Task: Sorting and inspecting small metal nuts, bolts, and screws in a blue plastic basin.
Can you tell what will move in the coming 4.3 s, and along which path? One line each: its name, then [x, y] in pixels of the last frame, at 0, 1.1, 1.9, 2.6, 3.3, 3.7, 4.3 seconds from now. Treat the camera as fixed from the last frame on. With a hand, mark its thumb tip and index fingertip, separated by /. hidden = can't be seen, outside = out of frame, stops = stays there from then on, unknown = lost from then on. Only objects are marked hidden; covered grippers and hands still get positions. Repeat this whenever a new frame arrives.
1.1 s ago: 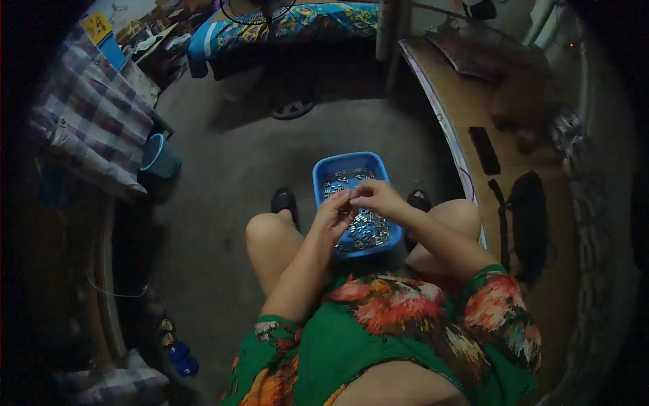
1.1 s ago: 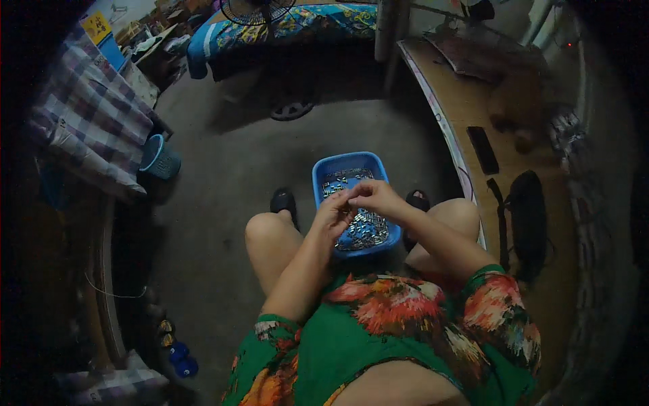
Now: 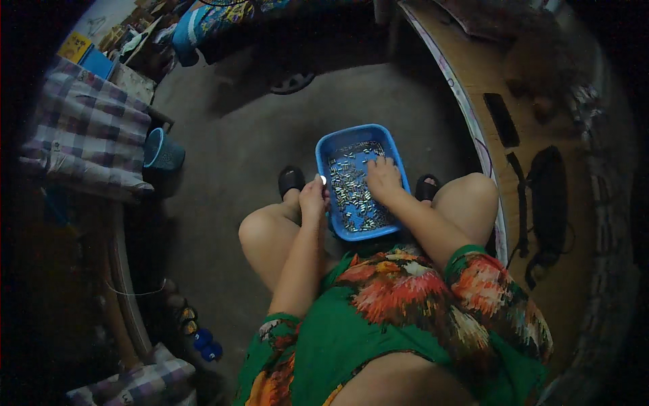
round metal ring gauge: [322, 181] [319, 183] [343, 169] [347, 173] [354, 183] [355, 180] [357, 178]
handful of small metal pins: hidden [337, 206] [371, 173] [376, 176] hidden hidden hidden
left hand: [317, 175]/[325, 186] [314, 177]/[322, 185] [333, 164]/[346, 168] [342, 165]/[354, 178] [348, 175]/[353, 183] [349, 175]/[355, 180] [350, 173]/[358, 178]
right hand: [369, 178]/[374, 167] [334, 194]/[333, 198] [359, 161]/[359, 169] [367, 163]/[365, 167] [362, 171]/[356, 171] stops

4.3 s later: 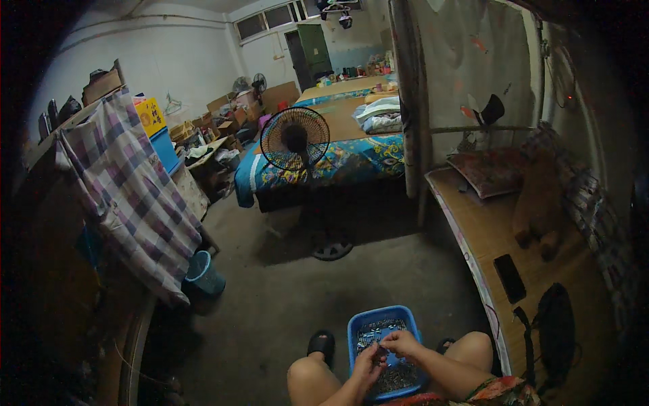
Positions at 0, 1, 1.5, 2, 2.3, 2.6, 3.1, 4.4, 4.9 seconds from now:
right hand: [381, 343]/[382, 343] [392, 333]/[391, 335] [389, 337]/[386, 337] [390, 338]/[384, 340] [388, 341]/[383, 341] [388, 341]/[384, 341] [386, 342]/[384, 343] stops

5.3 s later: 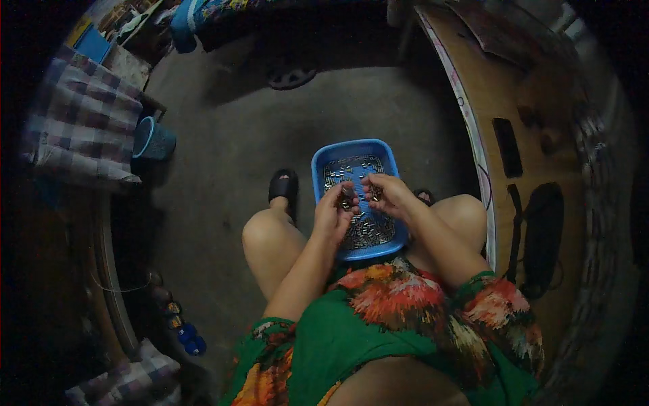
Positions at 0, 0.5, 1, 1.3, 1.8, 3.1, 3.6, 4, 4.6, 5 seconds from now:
round metal ring gauge: [346, 195] [358, 187] [345, 182] [340, 184] [343, 189] [348, 194] stops
handful of small metal pins: [374, 192] [364, 204] [363, 198] [369, 195] [374, 193] [374, 197] [373, 199] hidden hidden hidden
left hand: [339, 186]/[351, 186] [352, 186]/[358, 180] [339, 180]/[346, 172] [330, 180]/[339, 175] [334, 184]/[344, 180] [340, 187]/[346, 188] [342, 187]/[350, 191] stops
right hand: [371, 175]/[365, 182] [357, 182]/[349, 189] [356, 179]/[352, 184] [359, 181]/[353, 182] [363, 184]/[359, 181] [361, 185]/[359, 186] [357, 187]/[357, 188] [355, 194]/[358, 193] stops

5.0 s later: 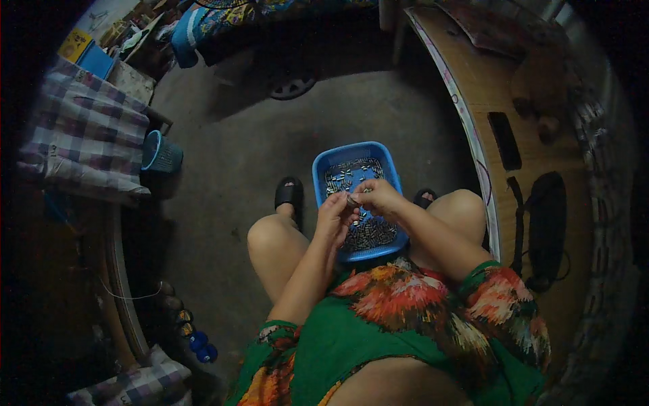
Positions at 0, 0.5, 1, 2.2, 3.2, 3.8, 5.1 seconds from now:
right hand: [354, 195]/[356, 197] [364, 182]/[358, 186] [361, 189]/[355, 186] [354, 195]/[357, 196] [360, 185]/[357, 186] [355, 189]/[357, 191] [360, 186]/[359, 189]

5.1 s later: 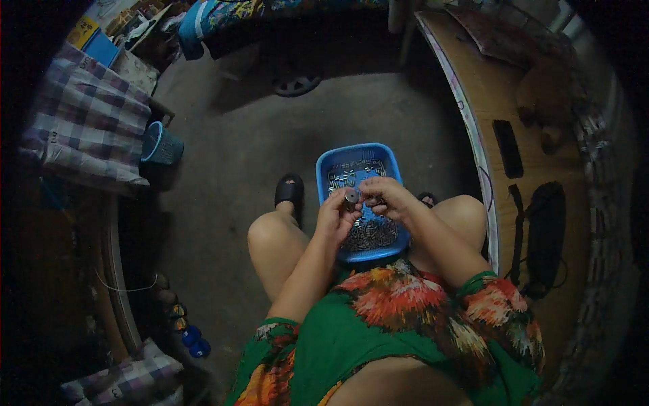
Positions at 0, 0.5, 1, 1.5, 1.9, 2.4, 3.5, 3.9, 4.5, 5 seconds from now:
right hand: [363, 187]/[362, 189] [365, 187]/[362, 183] [363, 185]/[359, 187] [361, 187]/[360, 190] [357, 192]/[357, 194] [354, 195]/[357, 195] [361, 191]/[359, 192] [357, 194]/[356, 195] stops

